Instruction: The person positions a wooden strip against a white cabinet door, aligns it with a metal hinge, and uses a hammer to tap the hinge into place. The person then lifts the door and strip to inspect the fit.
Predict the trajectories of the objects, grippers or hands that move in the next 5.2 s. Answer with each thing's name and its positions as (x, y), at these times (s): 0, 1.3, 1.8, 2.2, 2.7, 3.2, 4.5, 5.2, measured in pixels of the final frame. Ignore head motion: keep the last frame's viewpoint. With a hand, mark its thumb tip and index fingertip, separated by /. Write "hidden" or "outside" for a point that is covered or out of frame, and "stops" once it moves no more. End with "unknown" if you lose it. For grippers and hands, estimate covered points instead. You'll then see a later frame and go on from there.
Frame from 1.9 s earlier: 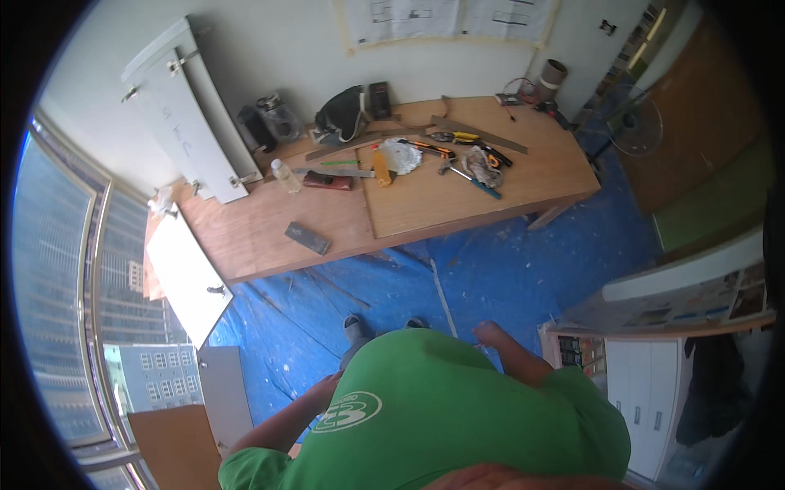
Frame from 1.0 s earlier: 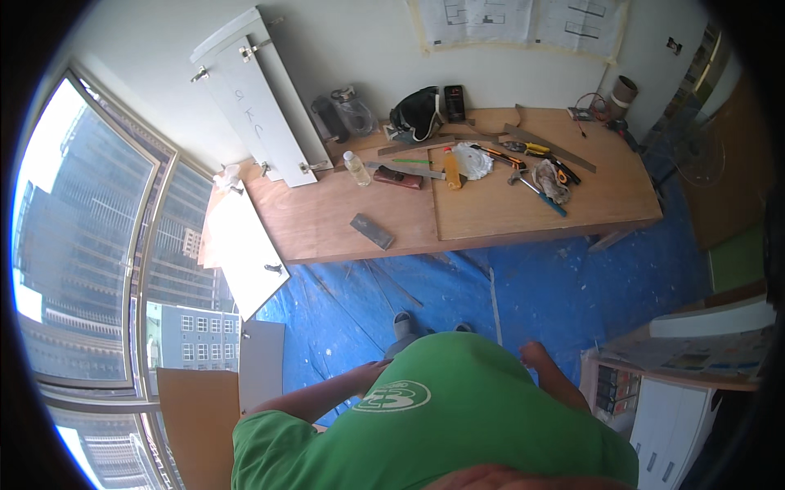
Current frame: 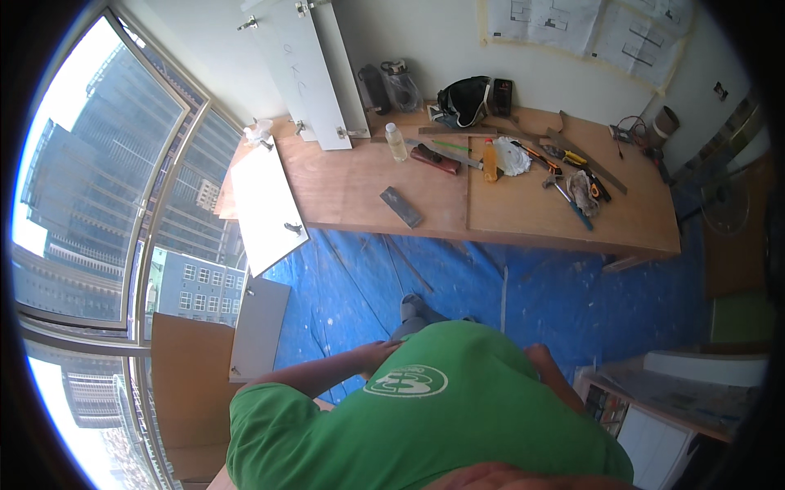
left hand: (378, 382)/(406, 348) (398, 410)/(422, 352) (404, 414)/(423, 354) (397, 408)/(423, 353) (391, 395)/(416, 349) (386, 379)/(404, 351) (386, 384)/(406, 353) (392, 385)/(415, 347)
right hand: (519, 352)/(523, 352) (539, 308)/(540, 313) (539, 288)/(541, 295) (543, 308)/(544, 313) (533, 337)/(534, 340) (530, 353)/(531, 362) (525, 349)/(528, 355) (532, 344)/(533, 348)

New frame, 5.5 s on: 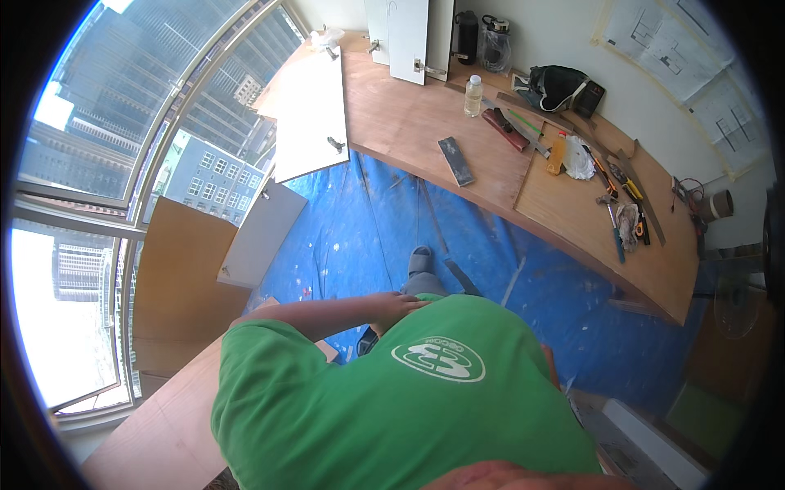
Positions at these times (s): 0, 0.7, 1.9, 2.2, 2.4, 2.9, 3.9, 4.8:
left hand: (394, 340)/(430, 306) (393, 343)/(435, 308) (359, 379)/(390, 320) (332, 371)/(354, 316) (310, 365)/(325, 315) (292, 297)/(291, 291) (235, 242)/(237, 248) (210, 274)/(211, 276)
right hand: (528, 345)/(527, 348) (525, 344)/(526, 348) (512, 290)/(516, 292) (490, 292)/(494, 295) (468, 291)/(473, 294) (421, 254)/(428, 256) (326, 216)/(332, 221) (325, 213)/(331, 214)

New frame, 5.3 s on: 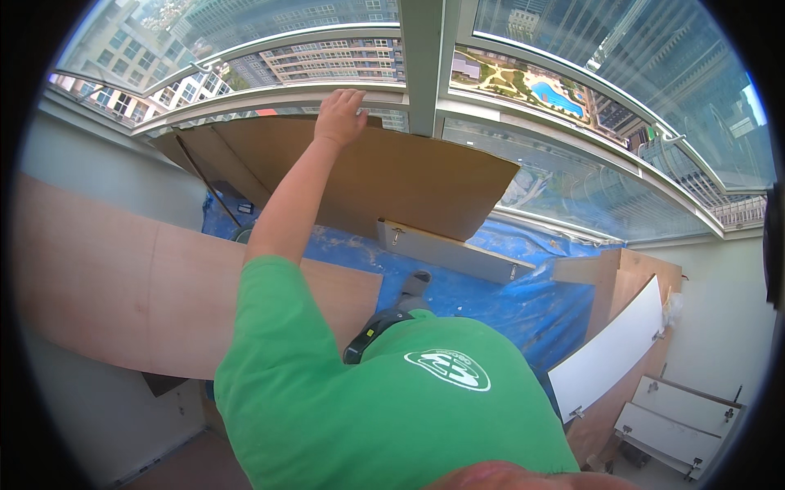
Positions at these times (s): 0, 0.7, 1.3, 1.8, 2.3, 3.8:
white cabinet door with metal hinges: (451, 254) (451, 254) (451, 254) (455, 252) (430, 261) (410, 256)
long thin wooden edging strip: hidden (286, 117) (631, 171) (560, 354) (455, 431) (405, 443)
left hand: (365, 113)/(364, 94) (354, 113)/(364, 96) (608, 208)/(606, 192) (463, 227)/(456, 234) (462, 267)/(470, 250) (409, 263)/(411, 253)
right hand: (505, 373)/(504, 376) (500, 354)/(499, 357) (457, 274)/(468, 248) (513, 389)/(505, 401) (424, 450)/(414, 455) (386, 436)/(373, 438)

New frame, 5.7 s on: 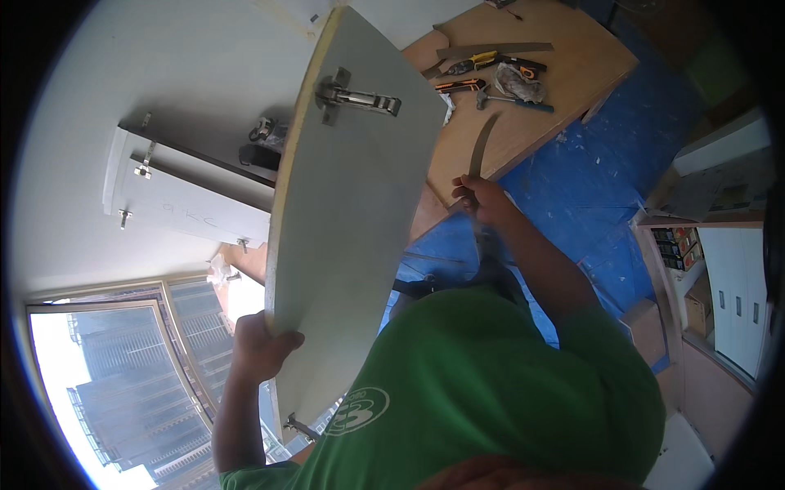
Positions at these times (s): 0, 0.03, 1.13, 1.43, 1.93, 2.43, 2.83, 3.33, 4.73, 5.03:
white cabinet door with metal hinges: (347, 220) (341, 209) (230, 79) (232, 79) (323, 109) (349, 168) (361, 191) (356, 184) (345, 201) (340, 200)
long thin wooden edging strip: (473, 190) (468, 199) (411, 37) (413, 46) (476, 155) (554, 205) (566, 214) (570, 210) (357, 97) (345, 159)
left hand: (295, 339)/(290, 332) (289, 337)/(285, 330) (169, 229)/(163, 209) (168, 231)/(167, 214) (199, 190)/(185, 195) (302, 197)/(282, 193) (343, 196)/(325, 194) (350, 182)/(333, 180) (312, 212)/(289, 210) (295, 220)/(279, 213)
right hand: (461, 176)/(453, 183) (455, 170)/(447, 177) (356, 104)/(360, 122) (358, 97)/(362, 116) (480, 94)/(459, 101) (664, 119)/(647, 114) (671, 104)/(652, 101) (652, 99)/(631, 100) (426, 112)/(427, 89) (402, 151)/(403, 124)

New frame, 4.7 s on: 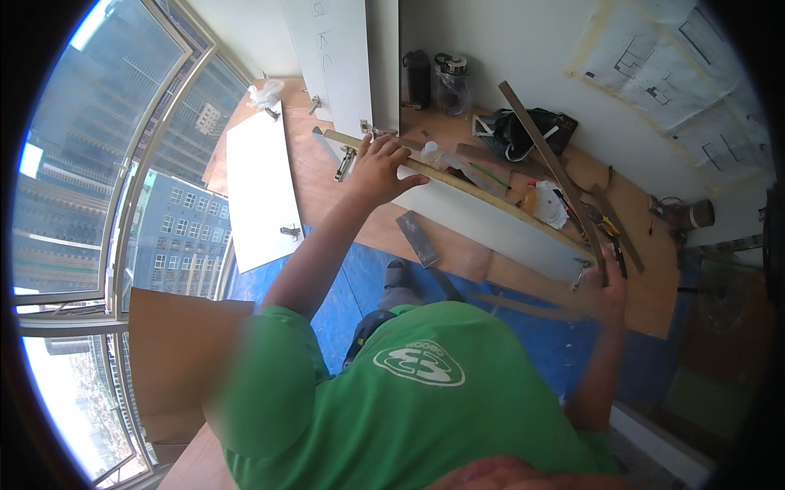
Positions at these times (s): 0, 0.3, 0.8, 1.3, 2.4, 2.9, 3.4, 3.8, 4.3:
white cabinet door with metal hinges: (454, 208) (456, 207) (445, 208) (446, 209) (448, 206) (455, 217) (454, 217) (460, 222) (471, 228)
long thin wooden edging strip: (567, 186) (511, 206) (477, 204) (475, 209) (579, 240) (551, 155) (534, 204) (512, 217) (502, 228)
left hand: (424, 181)/(407, 154) (411, 174)/(400, 147) (391, 153)/(398, 146) (396, 156)/(402, 150) (398, 168)/(405, 167) (398, 178)/(399, 182) (405, 198)/(401, 174) (400, 195)/(400, 170) (391, 193)/(392, 174)
right hand: (588, 266)/(596, 243) (554, 268)/(564, 243) (516, 255)/(530, 234) (517, 261)/(530, 241) (644, 183)/(627, 188) (676, 165)/(663, 149) (672, 244)/(663, 234) (648, 269)/(644, 267) (632, 292)/(629, 294)

